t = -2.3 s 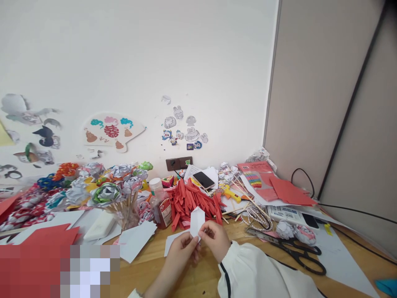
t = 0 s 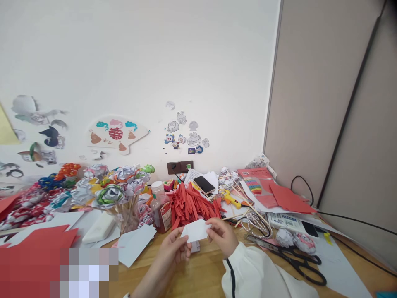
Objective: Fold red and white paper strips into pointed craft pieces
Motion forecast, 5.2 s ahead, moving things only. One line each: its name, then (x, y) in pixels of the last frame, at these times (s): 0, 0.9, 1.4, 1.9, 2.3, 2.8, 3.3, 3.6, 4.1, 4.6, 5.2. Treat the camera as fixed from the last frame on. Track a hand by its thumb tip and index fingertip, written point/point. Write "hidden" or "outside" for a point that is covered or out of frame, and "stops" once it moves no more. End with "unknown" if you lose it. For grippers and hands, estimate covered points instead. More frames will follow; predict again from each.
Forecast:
left hand: (191, 235)/(190, 232) (193, 236)/(191, 233) (192, 235)/(192, 233) (190, 233)/(187, 234) (191, 234)/(187, 238) (191, 232)/(179, 239) (192, 234)/(177, 239) (194, 234)/(180, 236) (188, 232)/(174, 234) (191, 234)/(177, 236) (186, 231)/(176, 231)
right hand: (207, 231)/(206, 226) (205, 233)/(201, 230) (206, 230)/(206, 229) (208, 230)/(208, 230) (207, 230)/(210, 232) (206, 229)/(210, 231) (205, 228)/(212, 219) (202, 231)/(207, 222) (210, 221)/(210, 217) (206, 225)/(204, 235) (206, 228)/(203, 238)

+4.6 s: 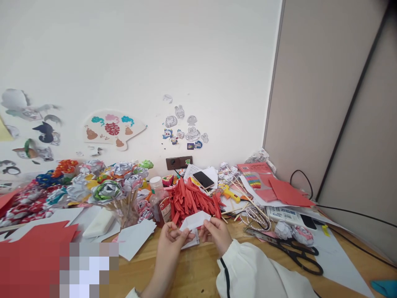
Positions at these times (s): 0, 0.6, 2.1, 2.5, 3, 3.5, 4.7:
left hand: (190, 228)/(176, 230) (185, 226)/(175, 226) (185, 225)/(181, 218) (184, 228)/(183, 222) (186, 231)/(184, 229) (187, 230)/(184, 230) (186, 228)/(187, 227)
right hand: (205, 220)/(203, 229) (206, 222)/(202, 232) (205, 224)/(202, 215) (204, 226)/(201, 218) (204, 225)/(201, 217) (203, 228)/(199, 218) (206, 222)/(204, 224)

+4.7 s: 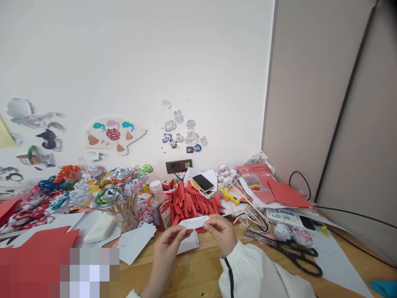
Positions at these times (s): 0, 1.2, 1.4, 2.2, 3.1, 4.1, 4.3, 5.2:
white paper strip: (194, 223) (194, 223) (194, 223) (194, 226) (196, 227) (196, 234) (196, 235) (194, 238)
left hand: (186, 231)/(187, 230) (189, 231)/(187, 232) (190, 230)/(187, 232) (189, 229)/(176, 238) (191, 230)/(177, 237) (193, 235)/(191, 234) (193, 236)/(192, 232) (194, 239)/(192, 237)
right hand: (206, 225)/(204, 227) (206, 224)/(206, 226) (205, 225)/(206, 226) (205, 223)/(212, 221) (203, 223)/(206, 213) (200, 231)/(199, 229) (202, 228)/(200, 228) (201, 241)/(197, 235)

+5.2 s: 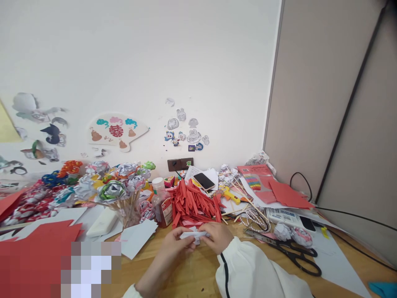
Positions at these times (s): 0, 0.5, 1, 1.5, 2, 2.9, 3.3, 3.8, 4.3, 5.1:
white paper strip: (195, 235) (195, 234) (195, 232) (193, 231) (191, 229) (187, 236) (188, 234) (186, 230) (210, 203) (219, 206)
left hand: (195, 236)/(193, 234) (195, 236)/(194, 234) (194, 232)/(193, 231) (188, 228)/(184, 224) (183, 224)/(183, 219) (179, 222)/(181, 225) (185, 222)/(186, 228) (192, 227)/(192, 231) (192, 237)/(191, 229) unknown
right hand: (202, 238)/(198, 232) (200, 237)/(198, 236) (202, 232)/(202, 232) (200, 235)/(197, 231) (199, 234)/(200, 237) (192, 244)/(197, 254) (192, 242)/(196, 253) (192, 238)/(194, 248) (211, 214)/(213, 224) (204, 228)/(208, 233)

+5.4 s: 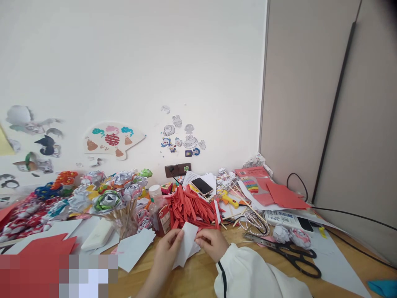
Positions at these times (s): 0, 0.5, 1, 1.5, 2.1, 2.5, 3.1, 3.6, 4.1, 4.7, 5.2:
white paper strip: (185, 243) (191, 252) (193, 250) (195, 253) (196, 253) (198, 249) (200, 241) (199, 237) (196, 235) (196, 235) (194, 229)
left hand: (185, 233)/(187, 236) (194, 240)/(197, 241) (198, 241)/(200, 241) (199, 241)/(203, 248) (203, 247)/(202, 248) (203, 253)/(201, 251) (201, 252)/(194, 258) (201, 251)/(193, 256) (201, 249)/(198, 250) (196, 243)/(198, 248) (194, 240)/(195, 243)
right hand: (198, 240)/(196, 243) (197, 241)/(203, 247) (199, 232)/(201, 231) (198, 234)/(203, 238) (200, 234)/(206, 239) (202, 230)/(208, 235) (208, 221)/(211, 230) (202, 230)/(207, 237) (197, 247)/(191, 238) (198, 253)/(195, 252) (198, 242)/(197, 243)

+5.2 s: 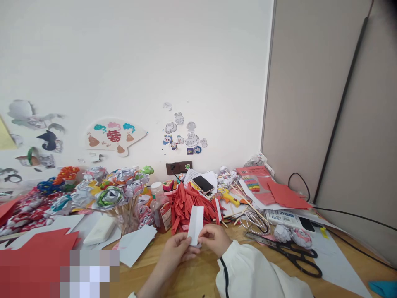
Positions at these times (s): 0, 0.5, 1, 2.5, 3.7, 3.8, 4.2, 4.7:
white paper strip: (196, 226) (197, 226) (197, 226) (193, 222) (192, 223) (191, 223) (189, 225) (202, 245)
left hand: (195, 237)/(196, 240) (200, 242)/(198, 242) (201, 242)/(198, 243) (197, 233)/(194, 238) (192, 228)/(185, 219) (193, 229)/(182, 216) (191, 227)/(181, 216) (197, 250)/(195, 246)
right hand: (199, 239)/(198, 240) (200, 236)/(201, 238) (200, 233)/(203, 228) (199, 235)/(201, 224) (196, 240)/(197, 225) (196, 241)/(197, 225) (198, 244)/(196, 225) (210, 224)/(207, 213)

